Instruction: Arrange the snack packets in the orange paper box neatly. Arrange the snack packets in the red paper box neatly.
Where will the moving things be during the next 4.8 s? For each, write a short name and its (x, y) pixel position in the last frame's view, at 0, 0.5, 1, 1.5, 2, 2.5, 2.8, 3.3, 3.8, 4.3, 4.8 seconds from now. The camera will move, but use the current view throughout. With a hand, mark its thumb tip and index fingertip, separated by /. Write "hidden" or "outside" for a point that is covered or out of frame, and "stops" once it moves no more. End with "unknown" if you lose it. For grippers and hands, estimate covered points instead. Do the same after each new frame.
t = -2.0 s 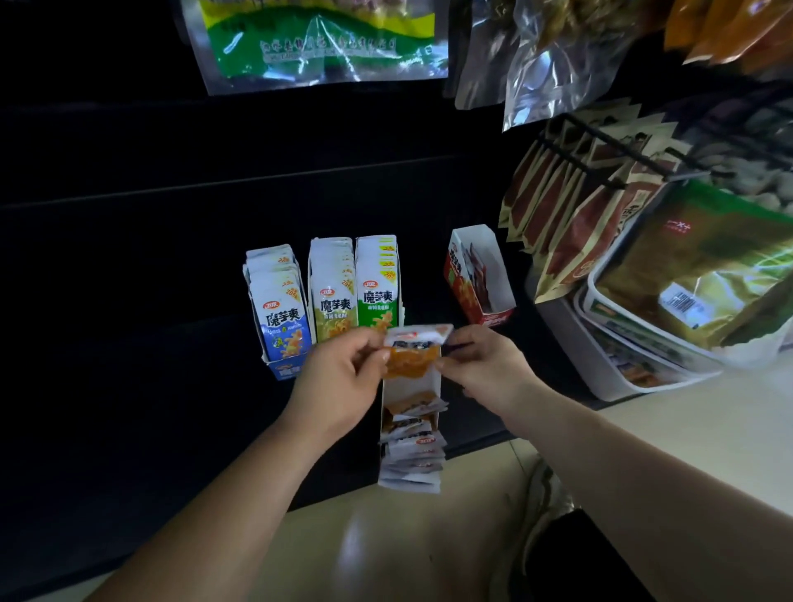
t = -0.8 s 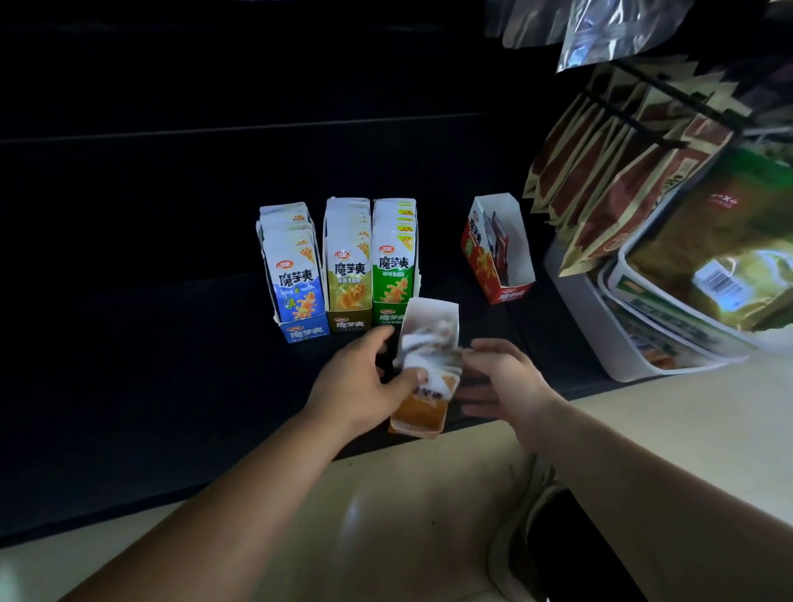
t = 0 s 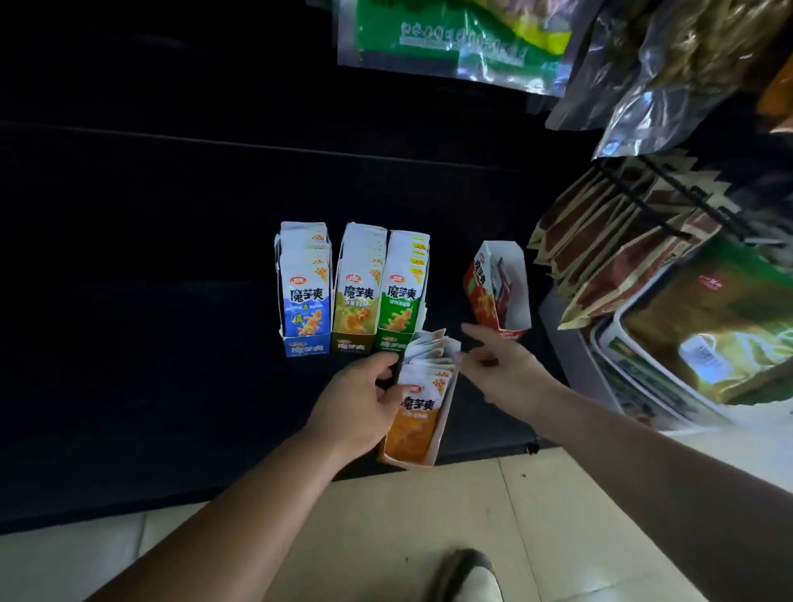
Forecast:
orange paper box: (421, 403) (427, 394) (430, 395) (441, 389) (467, 370) (470, 328) (452, 287) (468, 286) stops
red paper box: (498, 290) (498, 290) (498, 290) (498, 290) (498, 290) (498, 290) (498, 290) (505, 294) (507, 339) (495, 356) (489, 363)
stack of orange snack packets: (419, 403) (422, 401) (424, 402) (433, 396) (453, 380) (457, 334) (442, 294) (447, 289) stops
left hand: (404, 382)/(397, 347) (409, 365)/(413, 349) (406, 384)/(398, 361) (412, 367)/(408, 377) (433, 365)/(426, 343) (437, 342)/(427, 303) (427, 339)/(418, 302) (454, 332)/(462, 310) (461, 352)/(465, 336) (492, 401)/(484, 366) (489, 387)/(486, 370)
right hand: (454, 351)/(461, 322) (443, 350)/(453, 346) (443, 338)/(455, 336) (443, 380)/(453, 345) (445, 417)/(479, 355) (443, 387)/(481, 321) (441, 350)/(455, 288) (478, 328)/(499, 305) (481, 367)/(471, 371) (502, 394)/(507, 371) (487, 398)/(488, 368)

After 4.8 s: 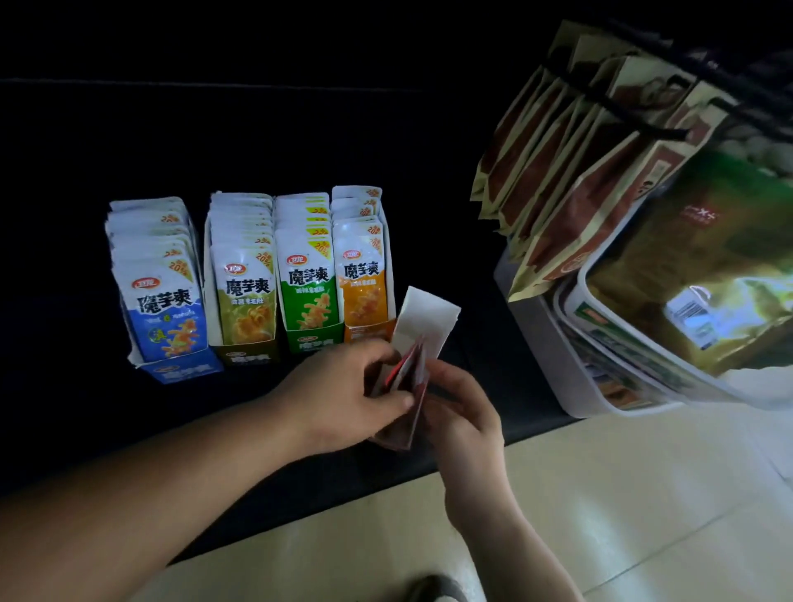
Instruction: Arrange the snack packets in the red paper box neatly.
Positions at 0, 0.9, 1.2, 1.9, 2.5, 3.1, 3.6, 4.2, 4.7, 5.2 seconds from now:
red and white snack packet: hidden (391, 363) (383, 341) (338, 297) (411, 329) (401, 390) (398, 400) (402, 413) (400, 405) (400, 405)
red and white snack packet: hidden (417, 386) (422, 372) (404, 366) (410, 357) (416, 347) (416, 347) (410, 360) (422, 367) (410, 378)
left hand: (416, 396)/(414, 371) (395, 375)/(396, 377) (388, 355)/(392, 346) (344, 285)/(349, 310) (378, 347)/(377, 312) (394, 378)/(412, 375) (358, 416)/(372, 387) (397, 390)/(406, 401) (392, 386)/(402, 333) (370, 383)/(395, 339)
right hand: (421, 405)/(419, 365) (411, 399)/(426, 374) (424, 379)/(440, 360) (413, 373)/(438, 321) (458, 335)/(453, 334) (423, 401)/(422, 370) (423, 391)/(419, 401) (413, 343)/(416, 331) (472, 339)/(477, 343) (455, 358)/(459, 368)

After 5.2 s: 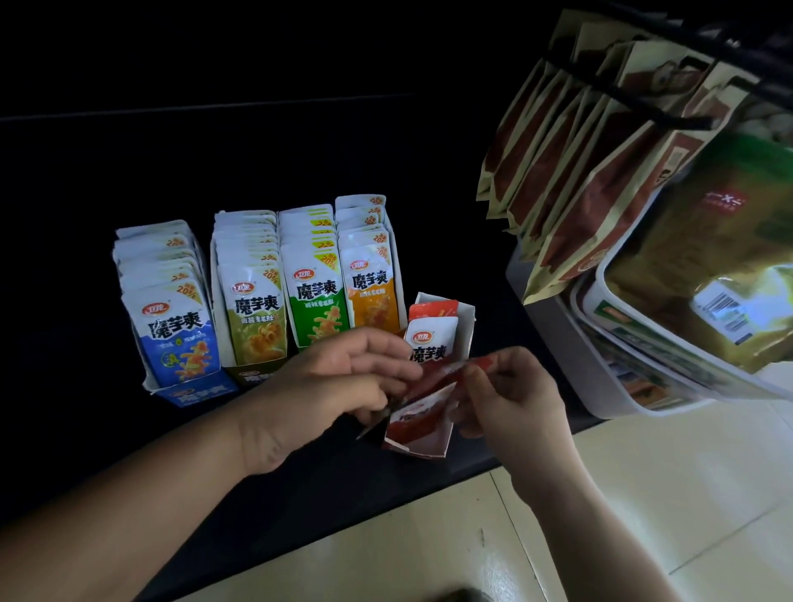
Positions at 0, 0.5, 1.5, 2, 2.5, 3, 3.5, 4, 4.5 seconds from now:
red and white snack packet: (419, 418) (419, 418) (419, 418) (399, 446) (420, 416) (422, 436) (422, 445) (421, 420) (423, 428)
red and white snack packet: (428, 391) (411, 359) (403, 417) (403, 434) (439, 378) hidden hidden hidden hidden
red and white snack packet: (429, 351) (429, 351) (429, 351) (429, 351) (429, 351) (431, 368) (435, 382) (446, 362) hidden
red and white snack packet: (434, 310) (434, 310) (434, 310) (434, 310) (434, 310) (434, 310) (434, 310) (434, 310) (428, 348)
left hand: (387, 400)/(409, 352) (375, 359)/(386, 357) (393, 419)/(422, 413) (397, 449)/(410, 429) (412, 397)/(421, 383) (401, 424)/(414, 425) (415, 397)/(420, 360) (425, 409)/(401, 353) (416, 404)/(419, 412)
right hand: (473, 367)/(478, 377) (449, 379)/(467, 390) (444, 410)/(450, 355) (442, 405)/(443, 358) (469, 365)/(463, 341) (437, 346)/(451, 338) (464, 371)/(456, 366) (466, 353)/(473, 311) (439, 329)/(444, 286)

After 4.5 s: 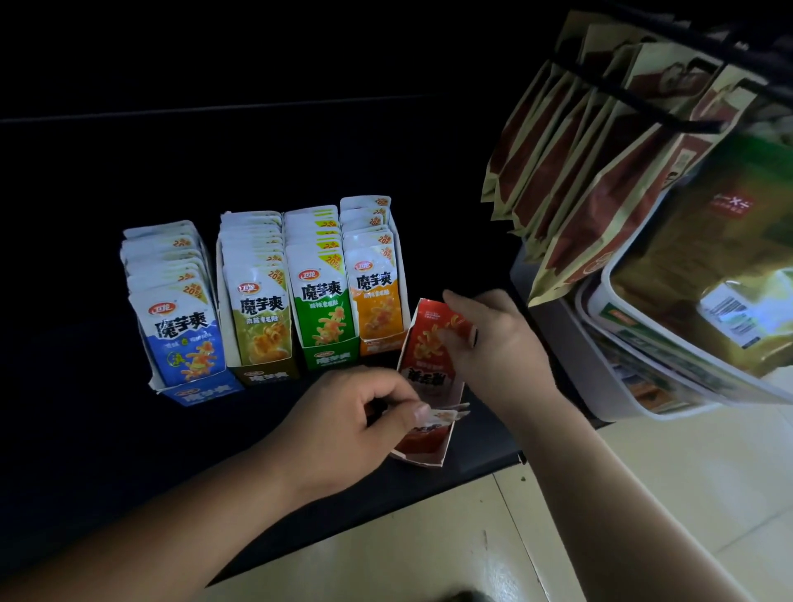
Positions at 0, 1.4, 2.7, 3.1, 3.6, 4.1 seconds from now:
red paper box: (432, 384) (432, 384) (430, 384) (434, 381) (452, 370) (428, 283)
red and white snack packet: (428, 431) (420, 444) (424, 398) (432, 393) (446, 381) (425, 288)
red and white snack packet: (434, 351) (453, 317) (440, 330) (439, 322) (451, 312) (418, 229)
left hand: (421, 406)/(423, 415) (418, 373)/(421, 373) (405, 414)/(401, 362) (413, 356)/(401, 355) (426, 389)/(425, 355) (408, 368)/(383, 309)
right hand: (444, 331)/(449, 288) (493, 343)/(498, 344) (444, 400)/(453, 361) (466, 398)/(457, 352) (431, 427)/(497, 351) (417, 342)/(450, 282)

